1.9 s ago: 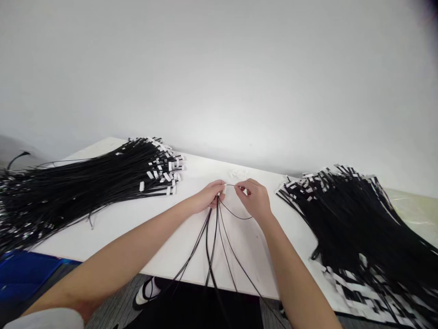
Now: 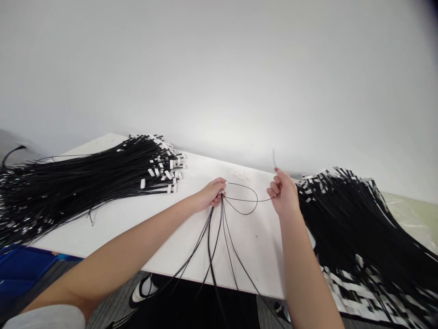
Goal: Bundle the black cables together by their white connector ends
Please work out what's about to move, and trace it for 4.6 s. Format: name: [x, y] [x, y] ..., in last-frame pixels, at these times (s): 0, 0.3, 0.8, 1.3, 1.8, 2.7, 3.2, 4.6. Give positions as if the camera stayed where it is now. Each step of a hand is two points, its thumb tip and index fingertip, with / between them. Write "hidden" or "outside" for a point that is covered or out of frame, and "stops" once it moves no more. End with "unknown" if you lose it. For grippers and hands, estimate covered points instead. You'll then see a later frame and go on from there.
left hand: [227, 186]/[225, 186] [228, 185]/[225, 185] [228, 184]/[225, 185] [229, 184]/[226, 187] [231, 186]/[228, 189] [230, 187]/[228, 191] stops
right hand: [278, 171]/[275, 172] [247, 185]/[249, 189] [245, 189]/[248, 192] [248, 186]/[248, 188] [242, 189]/[239, 190] [239, 189]/[237, 188] stops

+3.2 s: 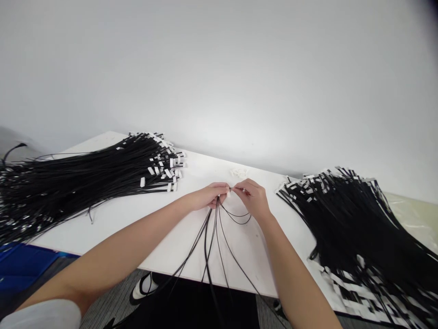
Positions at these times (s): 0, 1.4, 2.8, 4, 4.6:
left hand: [231, 190]/[227, 195] [230, 185]/[228, 193] [222, 181]/[222, 186] [226, 184]/[226, 189] [226, 183]/[225, 188]
right hand: [236, 189]/[234, 190] [235, 188]/[234, 188] [228, 196]/[223, 195] [245, 183]/[241, 181] [244, 185]/[243, 188]

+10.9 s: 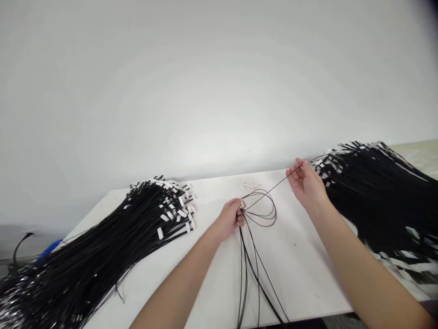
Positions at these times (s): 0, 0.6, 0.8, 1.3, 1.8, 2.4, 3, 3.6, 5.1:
left hand: [244, 199]/[244, 206] [242, 196]/[245, 202] [242, 195]/[244, 202] [241, 196]/[243, 203] [243, 198]/[245, 206] [245, 200]/[246, 211] [239, 195]/[240, 203] [235, 194]/[237, 201] [238, 196]/[241, 203]
right hand: [304, 159]/[298, 160] [261, 196]/[261, 200] [262, 195]/[262, 201] [262, 197]/[261, 202] [262, 194]/[258, 198] [255, 201]/[255, 202] [256, 199]/[252, 199] [255, 203]/[254, 201] [260, 193]/[255, 191]

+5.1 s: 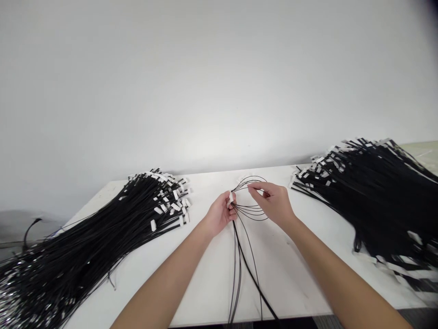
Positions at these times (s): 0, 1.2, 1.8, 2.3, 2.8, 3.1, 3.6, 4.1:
right hand: [253, 190]/[249, 188] [248, 198]/[244, 201] [245, 203]/[239, 199] [277, 171]/[275, 174] [285, 166]/[281, 164] [251, 197]/[252, 201] [253, 198]/[253, 202] [253, 195]/[251, 197]

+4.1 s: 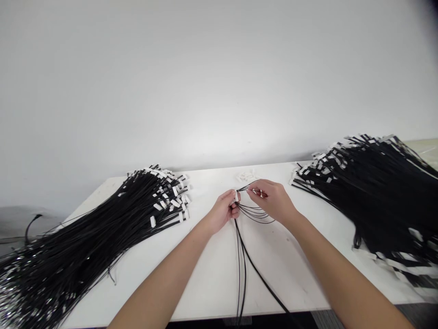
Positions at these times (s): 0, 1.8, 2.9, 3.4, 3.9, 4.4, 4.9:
right hand: [253, 192]/[251, 193] [242, 204]/[242, 211] [240, 203]/[238, 203] [312, 155]/[300, 153] [255, 189]/[254, 190] stops

